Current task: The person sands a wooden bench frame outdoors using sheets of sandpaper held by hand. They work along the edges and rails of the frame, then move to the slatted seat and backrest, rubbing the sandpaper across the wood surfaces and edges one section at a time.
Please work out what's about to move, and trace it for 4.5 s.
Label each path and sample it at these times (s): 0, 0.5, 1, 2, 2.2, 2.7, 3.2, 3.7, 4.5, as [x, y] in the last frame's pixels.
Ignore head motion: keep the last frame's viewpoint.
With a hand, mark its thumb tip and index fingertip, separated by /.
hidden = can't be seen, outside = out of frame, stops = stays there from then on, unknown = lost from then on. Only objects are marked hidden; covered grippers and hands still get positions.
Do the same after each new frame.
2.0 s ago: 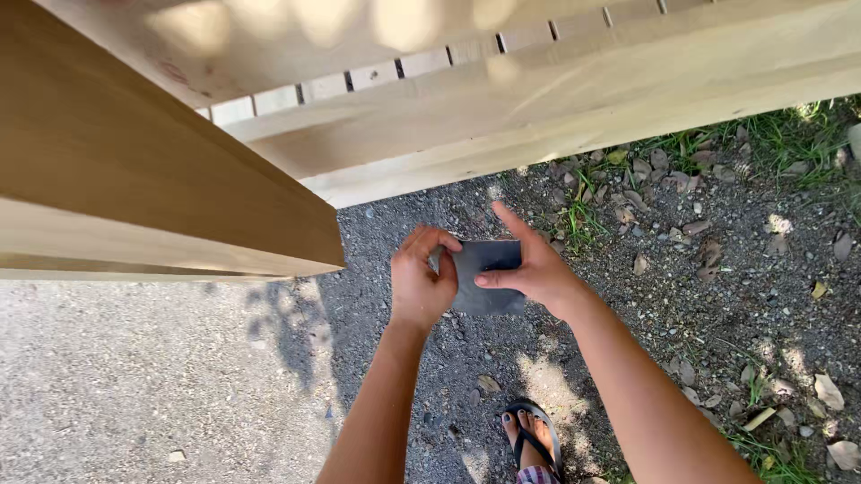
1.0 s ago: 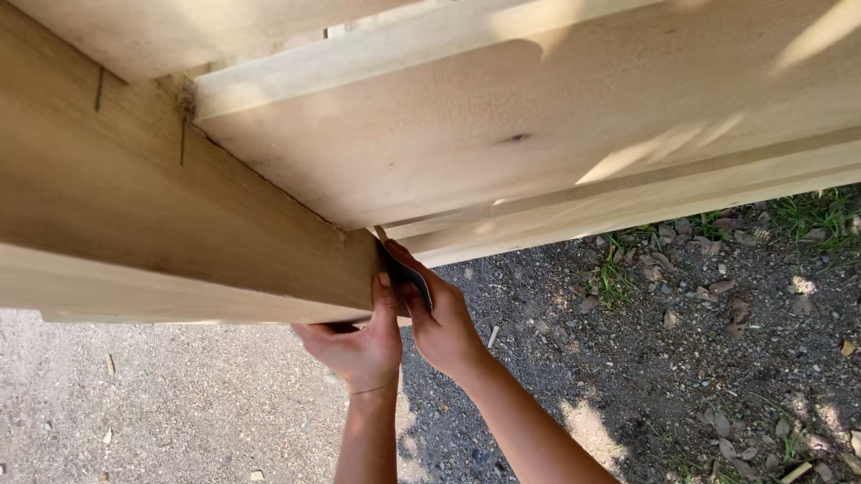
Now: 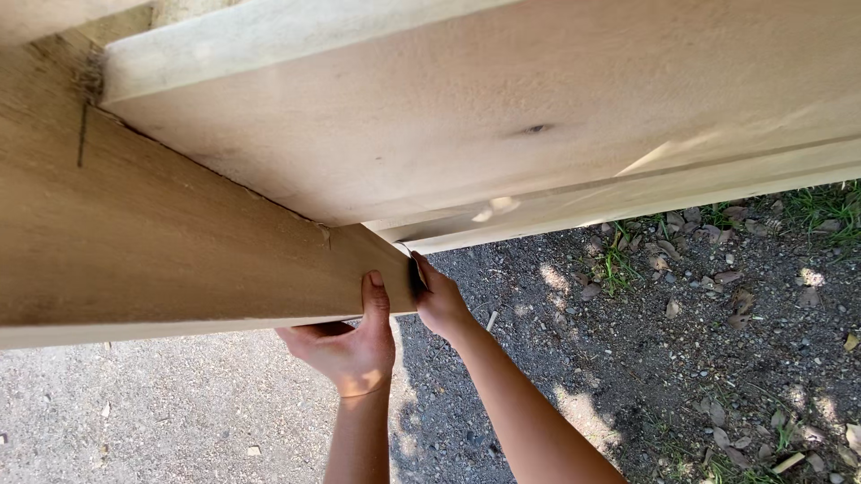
black sandpaper sheet with tan backing: [416, 273] [443, 286] [421, 277] [425, 287] [421, 313] [421, 262] [423, 261] [418, 270] [419, 285]
left hand: [373, 276]/[295, 264] [375, 275]/[302, 266] [373, 272]/[304, 262] [382, 270]/[308, 262] [384, 271]/[309, 265] [384, 278]/[312, 267] [382, 280]/[304, 272] [378, 283]/[301, 278] [352, 278]/[344, 245]
right hand: [419, 287]/[416, 261] [448, 293]/[439, 273] [422, 279]/[407, 271] [427, 299]/[413, 311] [425, 317]/[414, 335] [419, 249]/[412, 268] [424, 250]/[415, 268] [406, 295]/[404, 261] [420, 280]/[401, 298]

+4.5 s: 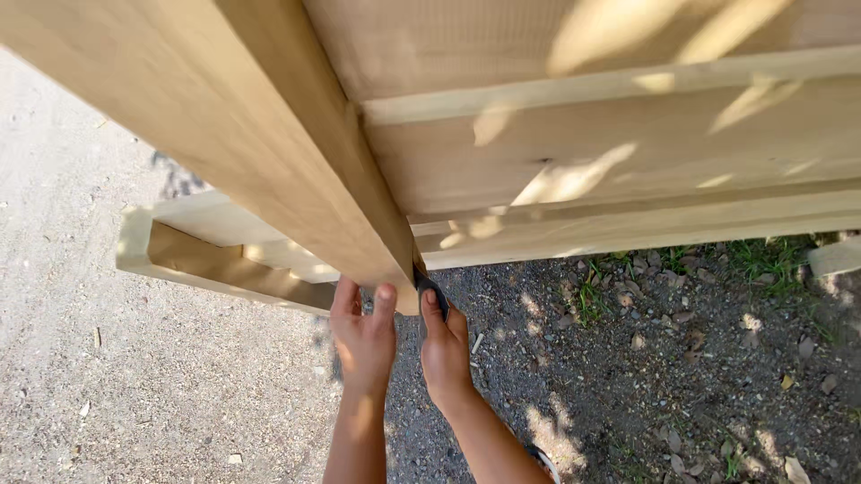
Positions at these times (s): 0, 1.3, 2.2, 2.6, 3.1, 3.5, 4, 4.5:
black sandpaper sheet with tan backing: [429, 293] [201, 257] hidden outside [88, 48] hidden hidden outside
left hand: [390, 273]/[378, 252] [173, 268]/[193, 241] unknown
right hand: [431, 288]/[412, 304] [389, 180]/[379, 208] outside outside outside unknown

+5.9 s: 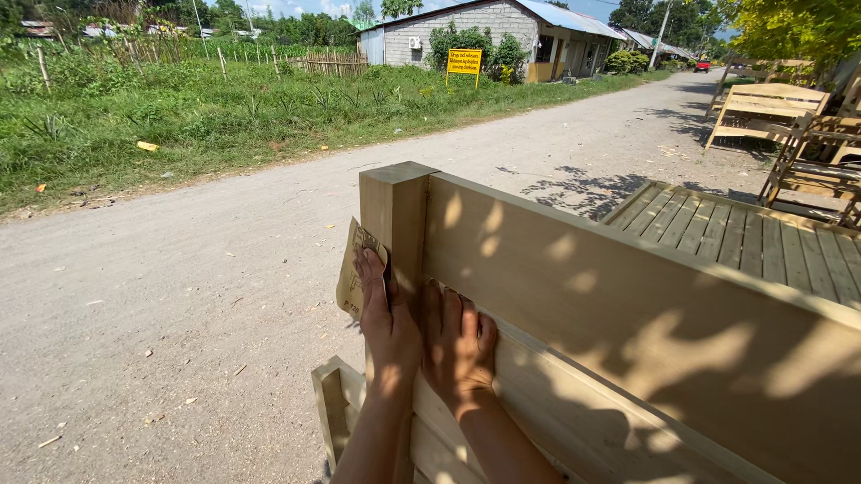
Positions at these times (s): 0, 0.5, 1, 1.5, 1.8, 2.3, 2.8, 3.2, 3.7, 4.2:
black sandpaper sheet with tan backing: [361, 272] [379, 414] [374, 397] [366, 340] [373, 446] outside [372, 474] [371, 443] [367, 424] [371, 427]
left hand: [388, 295]/[373, 264] [386, 406]/[371, 384] [390, 404]/[374, 381] [391, 362]/[375, 333] [381, 445]/[369, 431] [383, 474]/[366, 458] [392, 469]/[366, 448] [391, 450]/[369, 429] [384, 434]/[367, 416] [390, 438]/[372, 414]
right hand: [427, 322]/[436, 280] [443, 322]/[442, 281] [449, 324]/[447, 287] [458, 406]/[451, 355] outside/[426, 461] outside outside outside outside/[418, 475] outside/[419, 456]

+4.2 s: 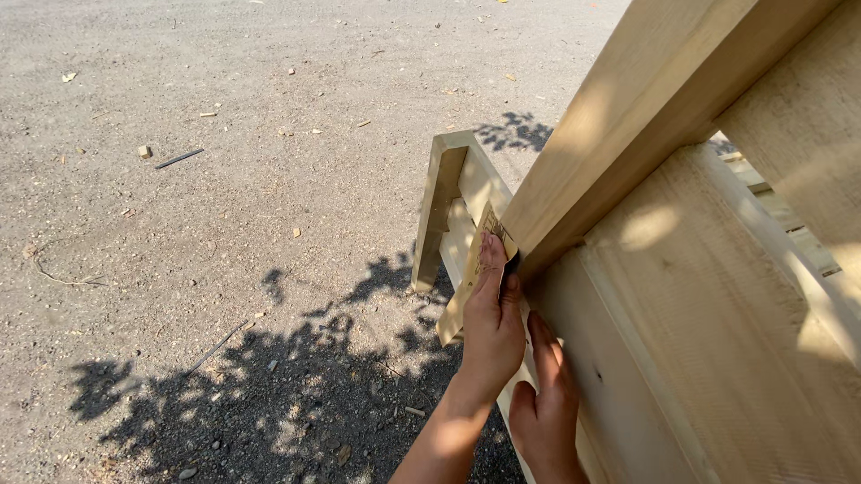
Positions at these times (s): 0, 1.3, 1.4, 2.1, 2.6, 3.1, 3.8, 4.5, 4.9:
black sandpaper sheet with tan backing: [494, 253] [489, 280] [460, 299] [441, 332] [437, 325] [450, 324] [444, 313] [437, 318] [521, 272]
left hand: [513, 279]/[500, 237] [508, 329]/[497, 288] [479, 320]/[466, 291] [446, 332]/[458, 335] [440, 320]/[456, 328] [459, 332]/[467, 320] [450, 318]/[462, 316] [442, 307]/[456, 320] [514, 271]/[527, 290]
right hand: [531, 383]/[537, 318] [514, 393]/[513, 357] [517, 386]/[514, 352] [506, 382]/[500, 354] [479, 365]/[494, 329] [504, 355]/[510, 311] [503, 347]/[509, 307] [498, 352]/[505, 310] [503, 383]/[511, 352]

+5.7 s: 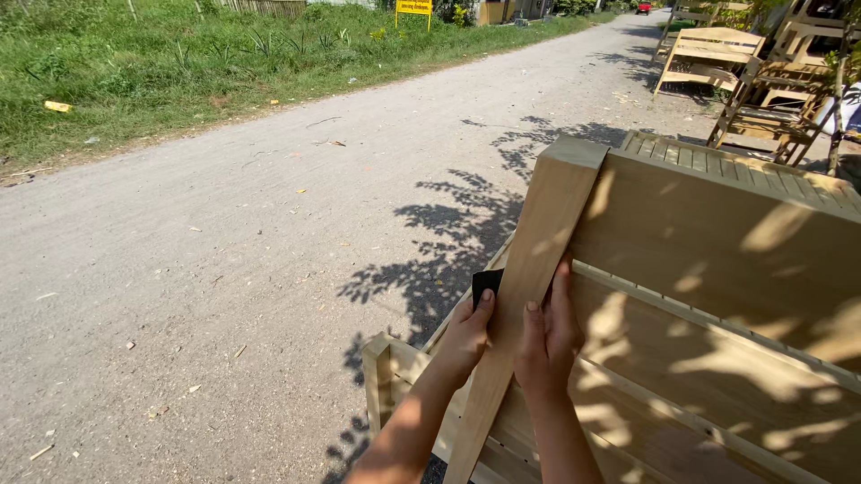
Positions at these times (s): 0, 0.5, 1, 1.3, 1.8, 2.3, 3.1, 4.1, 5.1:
black sandpaper sheet with tan backing: [487, 288] [575, 138] [614, 164] [564, 289] [595, 189] [623, 144] [591, 164] [598, 153] [539, 304]
left hand: [492, 289]/[511, 314] [565, 170]/[591, 195] [609, 161]/[638, 134] [568, 308]/[581, 269] [588, 186]/[616, 184] [623, 142]/[633, 175] [600, 153]/[601, 199] [607, 148]/[630, 190] [538, 298]/[562, 306]
right hand: [538, 299]/[569, 262] [556, 319]/[595, 286] [689, 191]/[706, 150] [693, 192]/[670, 180] [670, 182]/[651, 175] [650, 178]/[636, 172] [648, 174]/[639, 166] [652, 170]/[640, 167] [668, 161]/[654, 163]

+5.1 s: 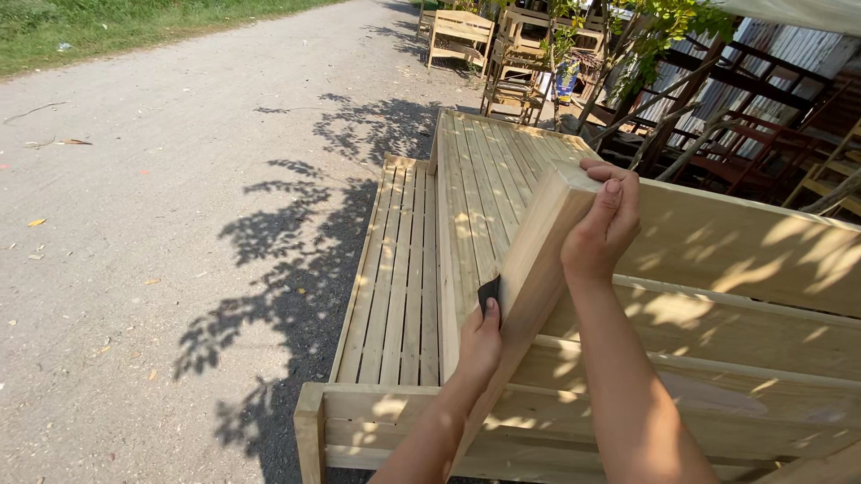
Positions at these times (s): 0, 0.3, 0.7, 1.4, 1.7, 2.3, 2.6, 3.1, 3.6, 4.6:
black sandpaper sheet with tan backing: [490, 296] [503, 267] [516, 230] [506, 236] [470, 339] [475, 331] [500, 272] [515, 245] [488, 308] [433, 429]
left hand: [494, 292]/[504, 291] [512, 271]/[511, 244] [522, 226]/[523, 265] [511, 241]/[529, 267] [484, 316]/[490, 321] [488, 319]/[499, 332] [511, 269]/[530, 284] [522, 245]/[540, 266] [489, 321]/[504, 316] [435, 417]/[448, 421]
right hand: [617, 177]/[592, 175] [613, 184]/[587, 181] [607, 184]/[587, 181] [520, 280]/[578, 259] [520, 283]/[578, 263] [525, 277]/[583, 254] [525, 277]/[584, 254] [525, 279]/[584, 253] [540, 294]/[585, 262] [499, 415]/[508, 369]

